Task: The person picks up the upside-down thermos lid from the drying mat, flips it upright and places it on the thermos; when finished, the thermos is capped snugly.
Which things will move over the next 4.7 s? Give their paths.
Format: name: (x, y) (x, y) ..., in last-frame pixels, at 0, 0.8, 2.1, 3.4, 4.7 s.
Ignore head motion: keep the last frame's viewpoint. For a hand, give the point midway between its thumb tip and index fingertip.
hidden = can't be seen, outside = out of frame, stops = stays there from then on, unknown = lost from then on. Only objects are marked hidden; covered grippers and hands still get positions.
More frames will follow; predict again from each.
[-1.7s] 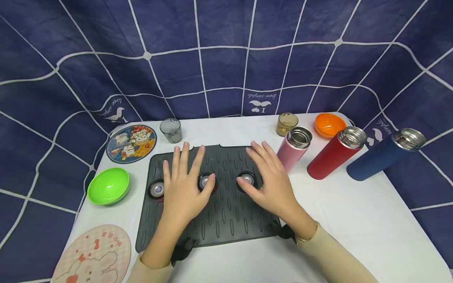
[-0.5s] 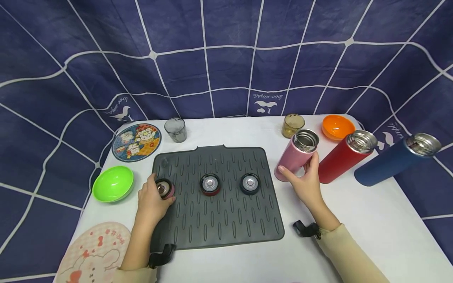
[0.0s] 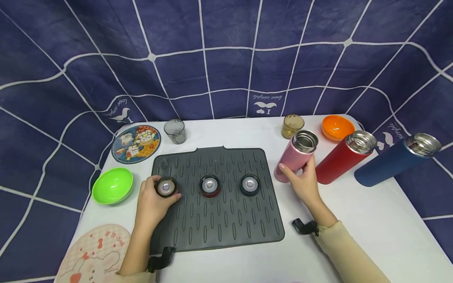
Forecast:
pink thermos lid: (166, 187) (224, 158) (310, 135) (308, 139) (308, 140)
left hand: (164, 188) (229, 157) (318, 131) (314, 138) (314, 140)

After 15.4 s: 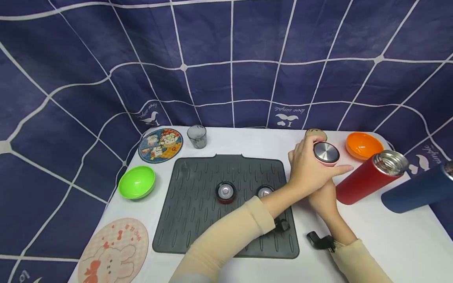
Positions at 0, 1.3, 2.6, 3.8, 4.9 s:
left hand: (338, 152) (338, 158) (340, 158) (230, 183) (223, 191)
right hand: (309, 174) (301, 173) (301, 172) (380, 183) (366, 175)

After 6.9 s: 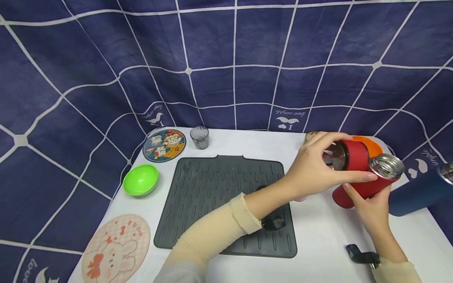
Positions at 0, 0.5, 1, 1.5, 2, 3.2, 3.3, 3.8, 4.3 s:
red thermos lid: (348, 156) (394, 164) (399, 162) (393, 159) (396, 159) (396, 162) (396, 163) (393, 164) (391, 164)
left hand: (364, 161) (410, 166) (406, 161) (401, 156) (406, 158) (406, 162) (405, 163) (397, 163) (395, 164)

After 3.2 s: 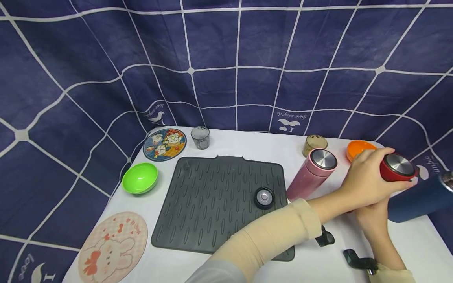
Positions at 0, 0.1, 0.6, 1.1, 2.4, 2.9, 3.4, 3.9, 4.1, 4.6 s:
left hand: (408, 168) (406, 169) (399, 169) (396, 169) (397, 169) (394, 168) (396, 169) (400, 170) (401, 170) (404, 169)

